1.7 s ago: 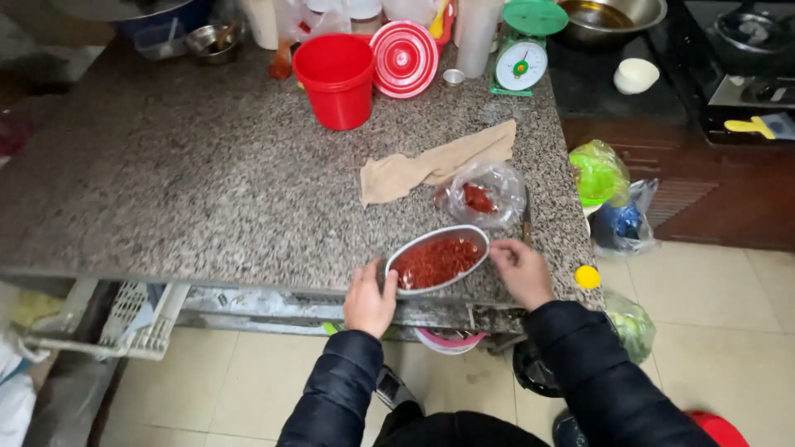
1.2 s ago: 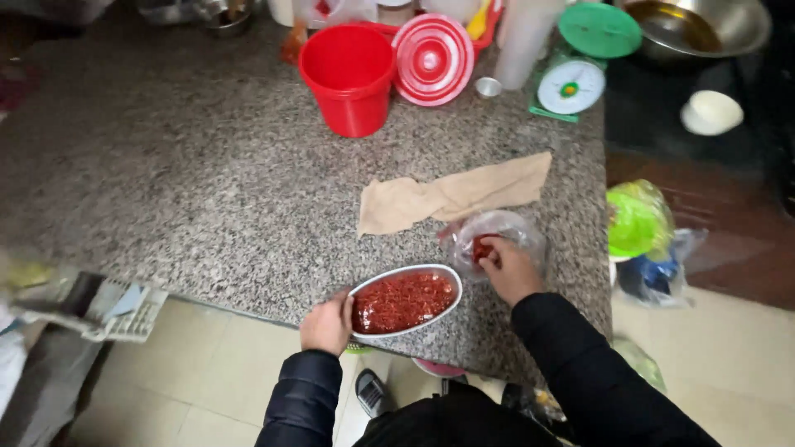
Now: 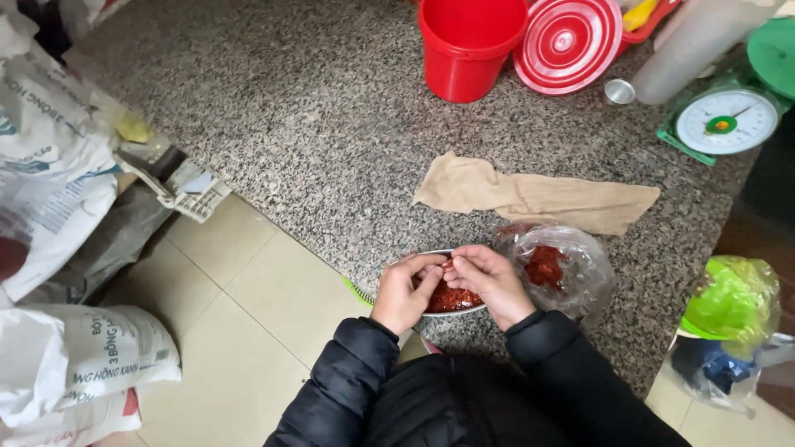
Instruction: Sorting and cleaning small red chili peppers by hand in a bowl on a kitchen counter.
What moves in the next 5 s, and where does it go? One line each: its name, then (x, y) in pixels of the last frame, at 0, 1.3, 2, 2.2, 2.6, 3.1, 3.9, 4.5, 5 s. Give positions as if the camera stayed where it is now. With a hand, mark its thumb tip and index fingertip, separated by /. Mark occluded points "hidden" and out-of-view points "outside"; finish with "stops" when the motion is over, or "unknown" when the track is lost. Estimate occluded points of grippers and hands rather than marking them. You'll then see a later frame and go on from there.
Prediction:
left hand: (440, 269)/(448, 259) (434, 273)/(437, 273) (436, 275)/(439, 268) (434, 276)/(436, 277) (430, 279)/(431, 280) (443, 279)/(442, 282) (434, 278)/(434, 272) (429, 270)/(429, 273) (436, 276)/(441, 266)
right hand: (456, 259)/(451, 252) (455, 271)/(451, 264) (451, 274)/(445, 263) (441, 280)/(441, 260) (459, 272)/(449, 262) (450, 278)/(449, 270) (465, 265)/(460, 262) (466, 267)/(458, 261) (458, 270)/(449, 262)

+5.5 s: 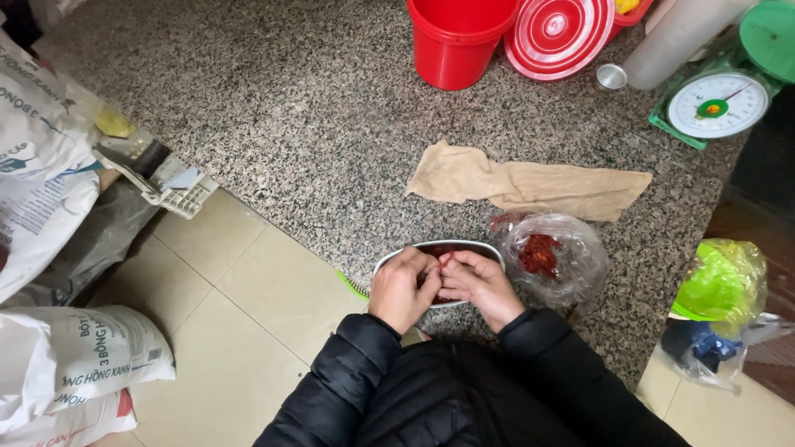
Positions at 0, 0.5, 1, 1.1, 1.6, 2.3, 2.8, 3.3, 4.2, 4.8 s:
left hand: (438, 271)/(436, 272) (436, 270)/(432, 270) (406, 256)/(401, 256) (410, 258)/(408, 257) (435, 267)/(435, 262) (424, 261)/(426, 259) (438, 268)/(439, 264) (442, 274)/(441, 270) (418, 264)/(420, 266) (421, 258)/(427, 258)
right hand: (447, 261)/(440, 259) (443, 265)/(436, 265) (448, 266)/(438, 270) (452, 261)/(443, 265) (448, 266)/(438, 267) (444, 268)/(434, 277) (445, 262)/(435, 261) (444, 266)/(439, 266) (449, 267)/(441, 259) (458, 261)/(443, 254)

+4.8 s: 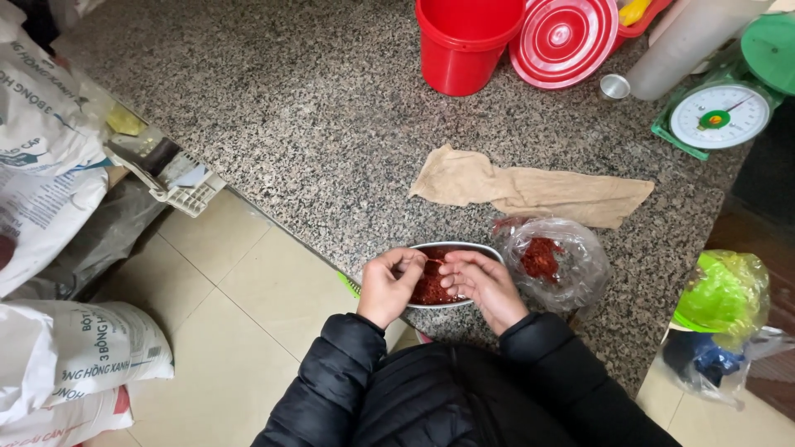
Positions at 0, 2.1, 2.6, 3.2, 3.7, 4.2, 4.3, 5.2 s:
small red chili piece: (440, 261) hidden (417, 270) (442, 269) (458, 259) (456, 264) (455, 263) (452, 275)
left hand: (423, 259)/(429, 260) (331, 281)/(330, 284) (414, 273)/(414, 269) (439, 273)/(440, 271) (415, 274)/(421, 266) (447, 268)/(453, 264) (454, 271)/(455, 267) (449, 283)/(448, 284)
right hand: (460, 264)/(446, 256) (340, 276)/(346, 281) (425, 263)/(419, 267) (446, 270)/(445, 271) (466, 253)/(459, 255) (462, 264)/(458, 263) (463, 264)/(460, 263) (458, 276)/(454, 272)

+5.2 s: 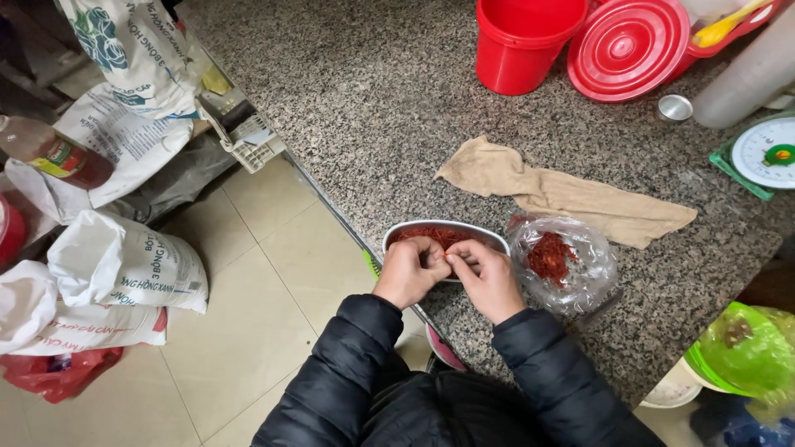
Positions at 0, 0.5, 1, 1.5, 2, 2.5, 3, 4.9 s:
small red chili piece: (447, 256) (452, 254) (459, 249) (470, 247) (454, 250) (461, 248) (453, 253) hidden
left hand: (444, 263)/(442, 264) (445, 256)/(447, 256) (444, 248)/(447, 252) (441, 253)/(438, 255) (442, 249)/(444, 253) (434, 252)/(439, 250) (449, 259)/(453, 256) outside
right hand: (452, 256)/(449, 252) (459, 251)/(453, 251) (467, 244)/(458, 245) (475, 243)/(469, 245) (461, 250)/(455, 250) (469, 247)/(463, 248) (458, 254)/(456, 246) outside

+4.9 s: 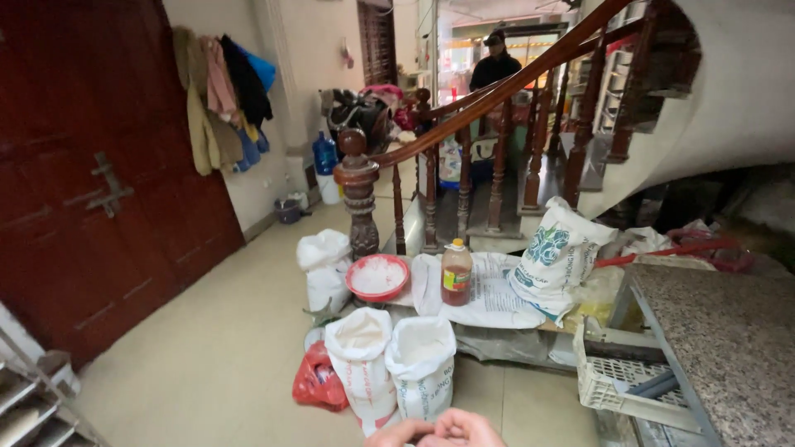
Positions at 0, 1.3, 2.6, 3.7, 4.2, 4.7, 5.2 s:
left hand: (429, 440)/(442, 433) outside unknown
right hand: (423, 439)/(438, 437) outside unknown

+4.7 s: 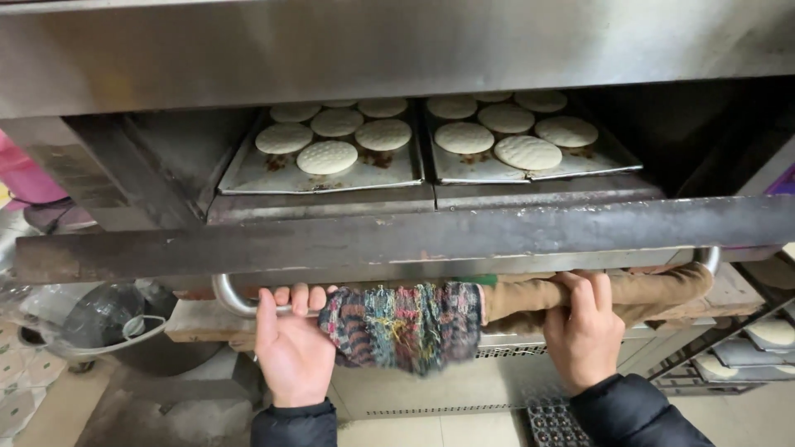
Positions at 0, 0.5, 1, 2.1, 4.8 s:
steel oven door with bar handle: (416, 252) (433, 205) (435, 194) hidden hidden
left hand: (261, 292)/(280, 309) (265, 172)/(281, 181) unknown
right hand: (560, 303)/(559, 278) (549, 190)/(552, 175) (548, 182)/(554, 164) unknown

